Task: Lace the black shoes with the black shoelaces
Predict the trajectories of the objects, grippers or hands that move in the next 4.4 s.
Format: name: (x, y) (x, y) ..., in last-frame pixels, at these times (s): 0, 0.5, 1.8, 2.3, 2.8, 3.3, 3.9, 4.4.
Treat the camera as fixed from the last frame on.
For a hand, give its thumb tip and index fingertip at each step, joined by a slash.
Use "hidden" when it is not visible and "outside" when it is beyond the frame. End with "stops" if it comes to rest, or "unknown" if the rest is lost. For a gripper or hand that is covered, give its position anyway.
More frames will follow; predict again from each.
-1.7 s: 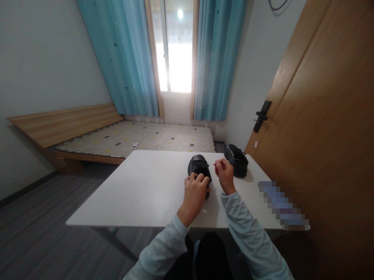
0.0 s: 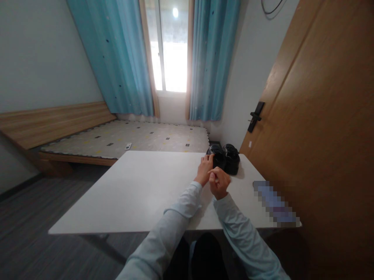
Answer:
black leather shoe: (217, 157) (216, 157) (214, 157) (215, 159) (213, 160) (201, 169) (189, 183) (186, 188)
black shoelace: hidden hidden hidden hidden hidden (203, 159) (192, 168) (191, 173)
left hand: (212, 164)/(214, 156) (212, 165)/(211, 159) (184, 177)/(187, 178) (182, 177)/(185, 177) (181, 176)/(185, 176) (180, 172)/(183, 172) (187, 174)/(187, 166) (188, 179)/(189, 173)
right hand: (212, 174)/(208, 177) (212, 172)/(208, 177) (205, 170)/(204, 168) (215, 168)/(217, 158) (214, 168)/(212, 163) (198, 178)/(197, 172) (192, 200)/(190, 191) (196, 202)/(190, 197)

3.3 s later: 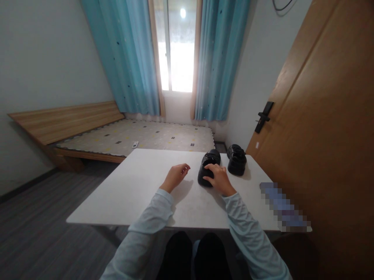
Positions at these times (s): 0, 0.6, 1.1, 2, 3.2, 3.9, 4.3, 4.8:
black leather shoe: (209, 168) (198, 181) (194, 186) stops
black shoelace: (210, 158) (200, 167) (199, 171) (196, 173) (206, 169) (207, 179) (201, 175) (197, 173)
left hand: (187, 170)/(190, 170) (194, 172)/(194, 164) (195, 177)/(196, 171) (195, 176)/(196, 171) (194, 176)/(195, 171) (196, 176)/(197, 171) (194, 175)/(192, 173) (185, 164)/(185, 161)
right hand: (205, 176)/(204, 170) (200, 197)/(198, 188) (205, 199)/(198, 194) (199, 175)/(196, 173) (221, 158)/(222, 159) (205, 168)/(204, 168) (201, 174)/(197, 172) (199, 175)/(198, 174)

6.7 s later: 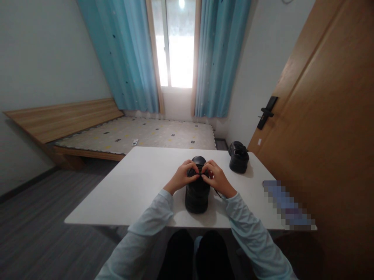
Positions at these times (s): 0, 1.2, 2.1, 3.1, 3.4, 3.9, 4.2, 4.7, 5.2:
black shoelace: (200, 173) (198, 174) (207, 174) (204, 168) (207, 165) (199, 161) (200, 162) (210, 162) (201, 171)
left hand: (199, 176)/(197, 174) (181, 158)/(178, 156) (200, 176)/(203, 166) (199, 176)/(202, 166) (199, 176)/(202, 167) (199, 177)/(201, 167) (199, 177)/(202, 167) (196, 168)/(199, 165) (197, 170)/(195, 172)
right hand: (203, 175)/(202, 174) (210, 167)/(211, 169) (203, 168)/(206, 170) (208, 160)/(210, 158) (210, 157)/(211, 153) (201, 162)/(199, 151) (203, 158)/(202, 155) (212, 159)/(212, 158) (203, 179)/(200, 166)

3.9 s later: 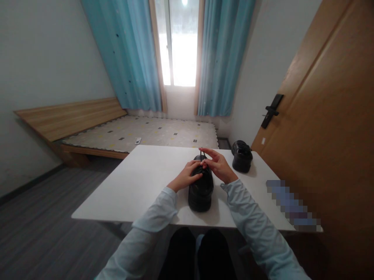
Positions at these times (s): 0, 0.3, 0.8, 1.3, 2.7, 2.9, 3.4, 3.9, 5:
black shoelace: (203, 159) (204, 160) (214, 161) (204, 170) (204, 167) (201, 165) (200, 163) (203, 168) (214, 170)
left hand: (203, 175)/(205, 165) (203, 175)/(206, 166) (200, 166)/(203, 163) (201, 169)/(198, 170) (200, 165)/(194, 163) (195, 160)/(188, 159) (191, 156)/(188, 154) (200, 164)/(199, 165) (204, 173)/(204, 166)
right hand: (205, 161)/(203, 150) (208, 157)/(206, 154) (216, 158)/(216, 157) (207, 178)/(204, 164) (208, 177)/(204, 164) (208, 177)/(204, 165) (208, 177)/(204, 164) (209, 176)/(208, 166) (210, 163)/(212, 165)

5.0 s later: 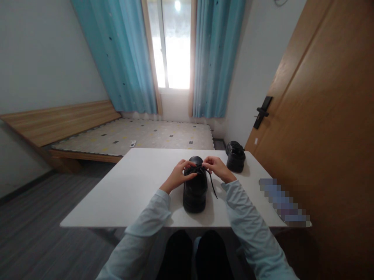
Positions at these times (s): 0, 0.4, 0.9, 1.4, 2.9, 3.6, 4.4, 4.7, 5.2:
black shoelace: (206, 170) (206, 168) (207, 166) (208, 161) (199, 169) (197, 169) (194, 168) (191, 167) (188, 163)
left hand: (196, 174)/(196, 167) (196, 175)/(195, 167) (196, 175)/(195, 168) (196, 174)/(195, 167) (194, 168)/(191, 167) (192, 166)/(185, 167) (187, 169)/(186, 167) (181, 167)/(183, 165) (174, 161)/(176, 158)
right hand: (201, 164)/(204, 166) (204, 164)/(205, 158) (214, 154)/(217, 152) (216, 152)/(218, 152) (201, 178)/(197, 166) stops

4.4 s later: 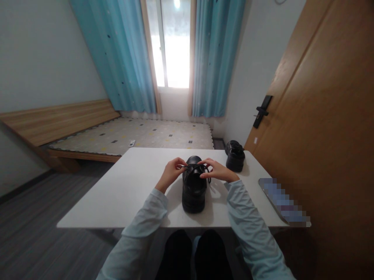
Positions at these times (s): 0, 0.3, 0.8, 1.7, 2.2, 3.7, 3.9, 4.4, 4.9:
black shoelace: (193, 167) (190, 167) (187, 163) (203, 168) (203, 168) (203, 165) (204, 166) (204, 166) (207, 162)
left hand: (186, 168)/(185, 166) (180, 166)/(181, 164) (172, 160)/(175, 158) (194, 174)/(195, 164) stops
right hand: (200, 177)/(197, 165) (199, 177)/(196, 165) (201, 177)/(197, 166) (202, 166)/(203, 166) (202, 167)/(203, 167) (208, 163)/(207, 158) (207, 164)/(206, 160) (207, 167)/(210, 167) (215, 153)/(221, 155)

